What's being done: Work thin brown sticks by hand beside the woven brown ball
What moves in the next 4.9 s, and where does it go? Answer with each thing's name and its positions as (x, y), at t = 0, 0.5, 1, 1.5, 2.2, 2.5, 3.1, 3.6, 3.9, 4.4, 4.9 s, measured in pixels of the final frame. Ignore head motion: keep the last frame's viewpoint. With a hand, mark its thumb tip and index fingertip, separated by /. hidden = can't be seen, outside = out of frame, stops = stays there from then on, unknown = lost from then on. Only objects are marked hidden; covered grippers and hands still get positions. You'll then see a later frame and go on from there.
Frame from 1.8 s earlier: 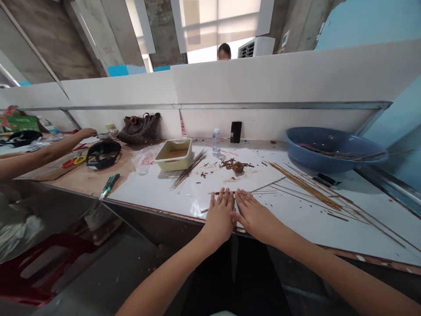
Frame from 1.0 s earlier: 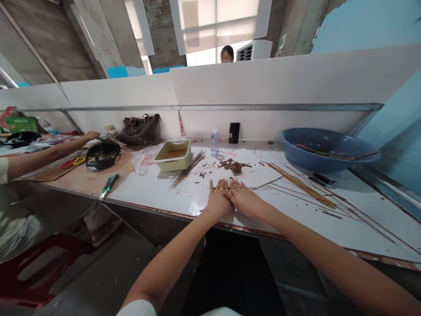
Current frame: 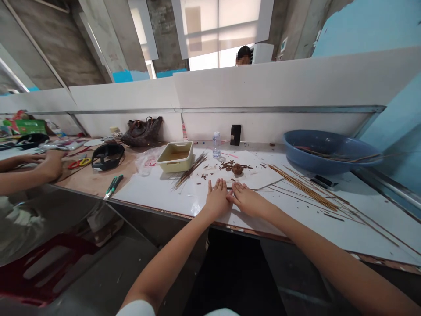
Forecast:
thin stick coated in brown paste: (230, 189) (229, 190) (229, 189) (230, 190) (230, 189) (230, 190) (233, 198) (230, 193) (230, 192) (230, 190) (230, 188)
left hand: (231, 193)/(227, 182) (229, 196)/(226, 184) (228, 194)/(223, 183) (225, 196)/(222, 185) (226, 195)/(221, 184) (225, 196)/(220, 185) (235, 214)/(232, 195) (235, 209)/(231, 188) (232, 202)/(229, 185) (230, 203)/(227, 186) (229, 197)/(227, 183)
right hand: (228, 200)/(229, 186) (226, 201)/(230, 187) (226, 201)/(230, 186) (226, 204)/(230, 187) (227, 203)/(232, 187) (230, 204)/(234, 189) (228, 211)/(229, 195) (223, 206)/(226, 190) (225, 198)/(224, 187) (225, 200)/(224, 190) (225, 198)/(225, 186)

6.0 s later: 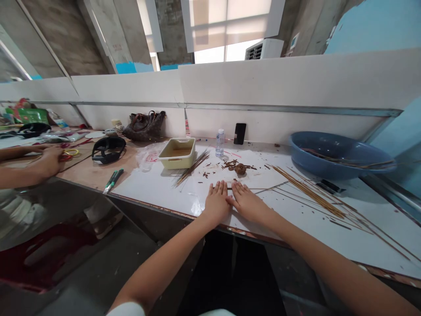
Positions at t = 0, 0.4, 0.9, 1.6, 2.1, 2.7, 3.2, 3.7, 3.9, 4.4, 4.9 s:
left hand: (229, 198)/(226, 183) (229, 195)/(225, 182) (228, 193)/(224, 181) (228, 202)/(224, 189) (225, 200)/(224, 187) (226, 195)/(222, 183) (229, 197)/(224, 184) (227, 196)/(226, 185) (229, 200)/(229, 187) (234, 204)/(231, 190) (231, 206)/(230, 190)
right hand: (227, 199)/(231, 186) (228, 195)/(229, 185) (229, 196)/(230, 183) (230, 209)/(234, 192) (228, 206)/(233, 189) (228, 203)/(234, 187) (230, 204)/(234, 187) stops

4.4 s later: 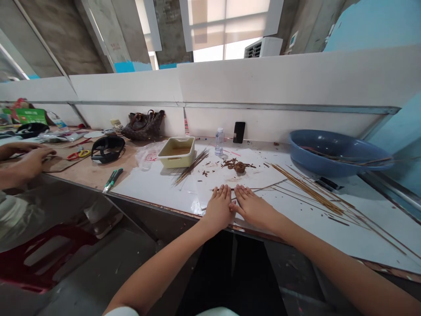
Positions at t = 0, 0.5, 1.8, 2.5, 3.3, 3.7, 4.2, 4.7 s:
left hand: (233, 201)/(230, 188) (230, 203)/(229, 188) (232, 188)/(227, 178) (230, 191)/(226, 180) (230, 202)/(227, 189) (229, 192)/(225, 181) (235, 205)/(234, 186) (235, 202)/(233, 186)
right hand: (230, 205)/(233, 189) (231, 205)/(231, 188) (229, 192)/(230, 180) (227, 194)/(231, 180) (232, 208)/(233, 191) (230, 200)/(232, 184) (226, 202)/(227, 186) (226, 200)/(229, 187)

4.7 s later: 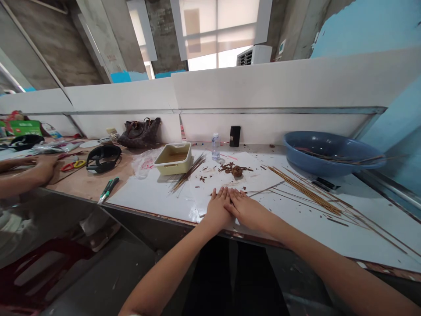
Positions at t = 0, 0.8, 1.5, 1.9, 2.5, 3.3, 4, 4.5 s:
left hand: (234, 207)/(232, 191) (230, 207)/(227, 189) (228, 201)/(223, 189) (228, 196)/(223, 185) (227, 196)/(223, 184) (228, 203)/(224, 188) (229, 205)/(225, 191) (227, 206)/(226, 191)

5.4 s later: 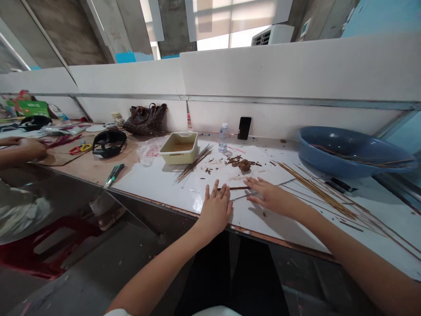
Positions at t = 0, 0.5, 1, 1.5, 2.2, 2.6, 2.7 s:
thin stick coated in brown paste: (239, 188) (243, 192) (247, 188) (251, 167) stops
left hand: (231, 202)/(231, 188) (222, 189)/(225, 188) (227, 192)/(228, 184) (236, 168)/(235, 165) (234, 167)/(232, 166) stops
right hand: (247, 198)/(240, 183) (262, 190)/(259, 188) (264, 183)/(261, 185) (272, 172)/(268, 173) stops

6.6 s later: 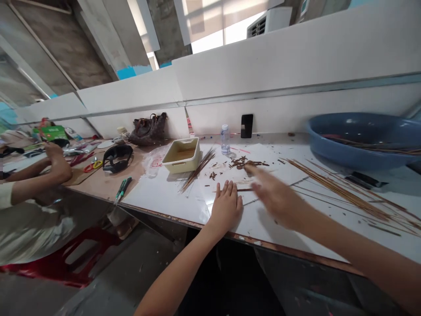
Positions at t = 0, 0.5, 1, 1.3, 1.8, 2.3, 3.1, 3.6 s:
left hand: (240, 197)/(237, 184) (239, 203)/(237, 188) (240, 202)/(235, 188) (238, 200)/(235, 186) (237, 204)/(234, 189) (244, 208)/(242, 189) (238, 196)/(233, 184) (238, 196)/(233, 184)
right hand: (239, 197)/(238, 178) (232, 210)/(234, 189) (233, 210)/(236, 190) (235, 209)/(236, 190) (239, 213)/(237, 192) (233, 211)/(236, 191) (235, 201)/(236, 184) (237, 204)/(236, 186)

